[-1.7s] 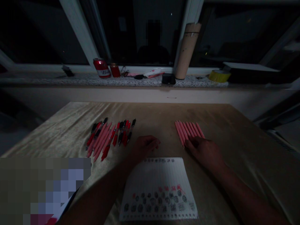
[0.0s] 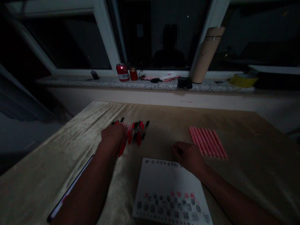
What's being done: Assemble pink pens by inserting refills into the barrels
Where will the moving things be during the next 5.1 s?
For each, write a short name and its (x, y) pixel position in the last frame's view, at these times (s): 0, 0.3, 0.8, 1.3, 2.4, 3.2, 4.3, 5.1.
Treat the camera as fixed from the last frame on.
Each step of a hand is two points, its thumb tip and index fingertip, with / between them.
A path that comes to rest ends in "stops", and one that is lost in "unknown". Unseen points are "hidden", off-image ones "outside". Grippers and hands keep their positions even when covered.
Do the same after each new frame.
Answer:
left hand: (126, 127)/(122, 133) (125, 133)/(121, 135) (124, 138)/(121, 144) (126, 138)/(121, 142) (178, 138)/(174, 146) (175, 136)/(177, 144) (176, 138)/(177, 144) (178, 142)/(176, 145)
right hand: (173, 148)/(176, 154) (173, 149)/(175, 154) (174, 151)/(176, 156) (173, 152)/(175, 155) (204, 128)/(197, 141) (200, 130)/(196, 144) stops

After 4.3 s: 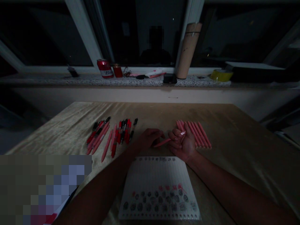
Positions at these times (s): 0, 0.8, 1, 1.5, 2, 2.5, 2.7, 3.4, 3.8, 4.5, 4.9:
pink pen barrel: (168, 140) (168, 140) (167, 140) (169, 140) (167, 135) (161, 137) (161, 137) (160, 138) (161, 134) (159, 132) (158, 132)
left hand: (163, 133)/(164, 139) (165, 137)/(164, 140) (166, 137)/(164, 140) (165, 138)/(164, 141) (157, 140)/(157, 140) (160, 140)/(156, 139) (159, 142)/(156, 143) (160, 144)/(155, 144) (157, 139)/(157, 134) (153, 127)/(150, 135) (152, 126)/(148, 138)
right hand: (184, 124)/(182, 138) (184, 123)/(182, 138) (183, 123)/(181, 137) (186, 123)/(182, 138) (175, 128)/(171, 131) (162, 140)/(166, 145) (162, 142)/(165, 147) (162, 144)/(162, 147) (165, 138)/(163, 136) (166, 136)/(164, 133) (166, 136)/(164, 133)

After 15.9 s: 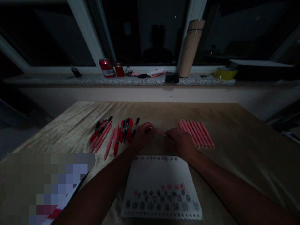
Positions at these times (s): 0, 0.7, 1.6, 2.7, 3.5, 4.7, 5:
pink pen barrel: (157, 131) (152, 128) (151, 130) (151, 130) (151, 128) stops
left hand: (157, 129)/(154, 133) (151, 125)/(150, 131) (156, 129)/(152, 134) (156, 129)/(153, 132) (157, 128)/(155, 130) (156, 131)/(155, 130) (155, 133)/(158, 130)

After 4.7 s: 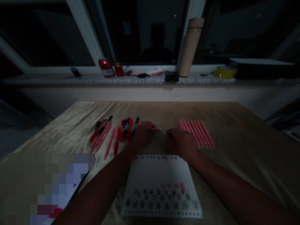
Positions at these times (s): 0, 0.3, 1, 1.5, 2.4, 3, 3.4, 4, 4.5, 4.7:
left hand: (156, 130)/(155, 129) (155, 133)/(158, 129) (155, 132)/(156, 130) (159, 137)/(162, 132) (156, 133)/(160, 130) (155, 131)/(158, 130) (158, 132)/(161, 130) (157, 133)/(159, 130) (158, 131)/(158, 130) (158, 131)/(158, 131)

